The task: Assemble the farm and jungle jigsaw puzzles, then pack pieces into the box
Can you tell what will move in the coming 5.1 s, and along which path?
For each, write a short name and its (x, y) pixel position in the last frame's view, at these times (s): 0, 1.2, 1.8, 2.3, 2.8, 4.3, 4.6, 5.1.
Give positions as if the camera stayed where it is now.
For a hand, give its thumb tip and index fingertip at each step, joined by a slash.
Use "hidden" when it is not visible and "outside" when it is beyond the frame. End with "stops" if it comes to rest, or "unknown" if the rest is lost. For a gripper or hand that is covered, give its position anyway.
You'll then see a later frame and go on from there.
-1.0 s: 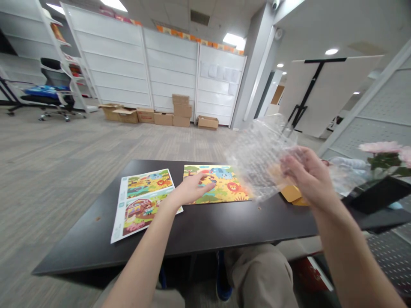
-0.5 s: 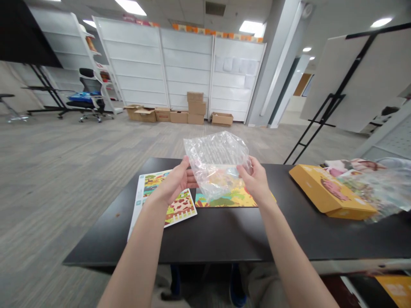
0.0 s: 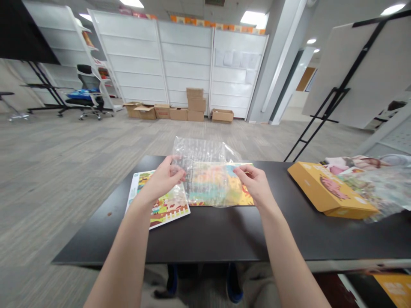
clear plastic bag: (204, 173) (161, 189) (157, 183) stops
teal corner puzzle piece: (196, 199) (196, 199) (196, 199) (203, 201) (205, 200) (201, 198) (201, 198) (189, 193)
left hand: (188, 172)/(183, 161) (197, 201)/(200, 175) (203, 207)/(206, 194) (205, 206)/(210, 195) (205, 204)/(209, 200) (202, 207)/(203, 199) (203, 207)/(206, 196) (192, 200)/(197, 187)
right hand: (233, 169)/(234, 175) (217, 205)/(216, 194) (221, 207)/(218, 196) (224, 206)/(221, 193) (221, 207)/(220, 198) (216, 202)/(209, 194) (212, 202)/(210, 193) (217, 200)/(210, 194)

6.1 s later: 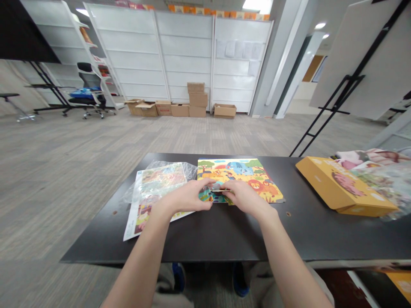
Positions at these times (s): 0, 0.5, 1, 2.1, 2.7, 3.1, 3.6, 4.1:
teal corner puzzle piece: (205, 196) (207, 197) (208, 198) (219, 208) (219, 208) (219, 208) hidden hidden
teal and green puzzle piece: (218, 188) (217, 189) (218, 187) (231, 180) (234, 187) (218, 201) (220, 210) (213, 210)
green and yellow puzzle piece: hidden hidden (229, 189) (243, 170) (242, 166) (237, 171) (215, 201) (215, 203)
left hand: (208, 204)/(217, 183) (208, 207)/(218, 184) (209, 208)/(217, 187) (232, 192)/(229, 178) (229, 190)/(223, 194) (210, 199)/(221, 199) (193, 178)/(195, 171) (193, 187)/(183, 177)
right hand: (225, 191)/(219, 193) (225, 187)/(224, 190) (227, 190)/(223, 191) (244, 175)/(244, 174) (242, 171)/(248, 175) (240, 175)/(243, 176) (227, 196)/(219, 198) (214, 210)/(216, 197)

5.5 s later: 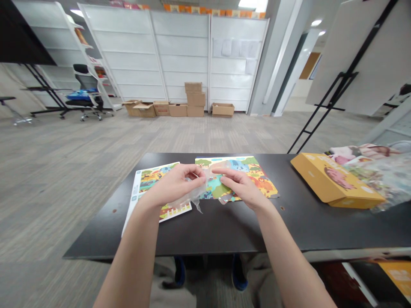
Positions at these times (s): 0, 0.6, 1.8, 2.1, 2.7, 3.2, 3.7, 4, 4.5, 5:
clear plastic bag: (200, 187) (202, 190) (190, 189) (181, 208) (179, 200) stops
green and yellow puzzle piece: (222, 190) (228, 193) (230, 191) (234, 189) (232, 191) (229, 192) (233, 209) (236, 217) stops
left hand: (207, 180)/(205, 184) (213, 182)/(212, 186) (192, 170)/(190, 172) (216, 176)/(217, 173) (221, 182)/(224, 184) (234, 196)/(231, 185) (232, 222)/(234, 197) (239, 207)/(236, 194) (244, 197)/(240, 192) (244, 198)/(245, 187)
right hand: (220, 179)/(211, 174) (222, 178)/(220, 176) (230, 201)/(227, 185) (230, 194)/(229, 190) (230, 175)/(234, 187) (231, 182)/(230, 183) (250, 177)/(247, 179) (255, 179)/(252, 183) (256, 183)/(254, 190) (258, 185)/(252, 188)

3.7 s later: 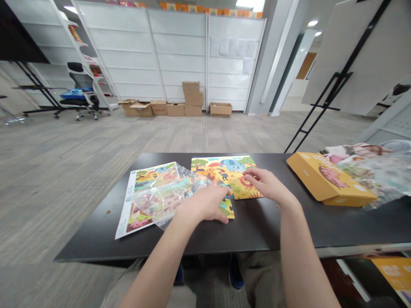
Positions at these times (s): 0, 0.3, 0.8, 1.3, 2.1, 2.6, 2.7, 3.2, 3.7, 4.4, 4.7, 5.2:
green and yellow puzzle piece: (227, 209) (232, 216) stops
yellow and orange puzzle piece: (243, 193) (243, 193) (243, 193) (243, 193) (246, 193) (245, 193) (244, 193) (244, 193) (245, 193) (235, 211) (234, 215) (234, 215)
left hand: (227, 222)/(230, 197) (234, 207)/(231, 194) (239, 197)/(236, 192) (240, 198)/(241, 187) (243, 192)/(243, 186) (240, 198)/(242, 190) (241, 198)/(243, 188) (243, 199)/(242, 188) (243, 201)/(244, 187) (240, 219)/(236, 198) (253, 200)/(250, 189) (257, 192)/(252, 189)
right hand: (246, 177)/(242, 178) (250, 179)/(247, 182) (251, 182)/(249, 189) (253, 185)/(247, 188) (252, 187)/(248, 189) (246, 187)/(243, 188) (245, 186)/(244, 189) (244, 183)/(245, 187) (245, 182)/(245, 184) (262, 182)/(258, 182) (263, 183)/(257, 183) (264, 185)/(258, 187)

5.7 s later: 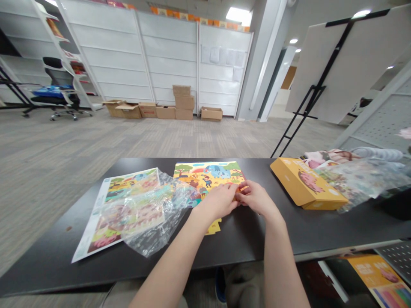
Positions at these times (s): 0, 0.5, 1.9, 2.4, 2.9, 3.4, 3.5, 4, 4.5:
clear plastic bag: (150, 213) (150, 213) (150, 213) (150, 213) (150, 213) (150, 212) (150, 211) (156, 202) (157, 202)
orange lion puzzle piece: (237, 196) (219, 211) (216, 225) (213, 224) (202, 228) hidden hidden hidden hidden
orange corner puzzle piece: (243, 190) (247, 194) (249, 195) (229, 214) (209, 224) (207, 227) (207, 227) (208, 230) (209, 229)
left hand: (238, 202)/(238, 194) (221, 224)/(222, 203) (216, 246)/(217, 211) (209, 243)/(214, 207) (182, 225)/(182, 203) (171, 228)/(172, 210) (165, 222)/(169, 213) (166, 184)/(166, 189) (166, 183)/(165, 187)
right hand: (236, 195)/(238, 191) (244, 189)/(246, 190) (247, 194)/(250, 188) (226, 206)/(231, 202) (207, 220)/(210, 213) (206, 236)/(204, 213) (208, 240)/(204, 214) (210, 243)/(208, 219) (209, 244)/(210, 221)

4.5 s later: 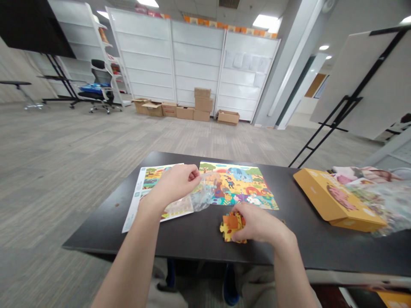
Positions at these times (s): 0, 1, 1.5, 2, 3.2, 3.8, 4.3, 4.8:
clear plastic bag: (190, 193) (188, 202) (182, 192) (183, 219) (172, 212) stops
jungle jigsaw puzzle: (234, 179) (234, 179) (234, 179) (234, 179) (242, 181) (241, 182) (243, 186) (251, 192)
orange corner puzzle piece: (233, 227) (196, 206) (183, 199) hidden hidden hidden hidden hidden
left hand: (201, 177)/(198, 181) (206, 187)/(205, 192) (187, 172)/(183, 176) (200, 202)/(198, 192) (230, 210)/(225, 193) (228, 215)/(227, 193) (228, 217)/(230, 195) (234, 222)/(234, 200)
right hand: (233, 240)/(233, 220) (200, 194)/(196, 193) (224, 197)/(218, 193) (228, 196)/(222, 189) (238, 201)/(235, 201) (252, 198)/(255, 188) (274, 196)/(282, 194) (287, 201)/(296, 199)

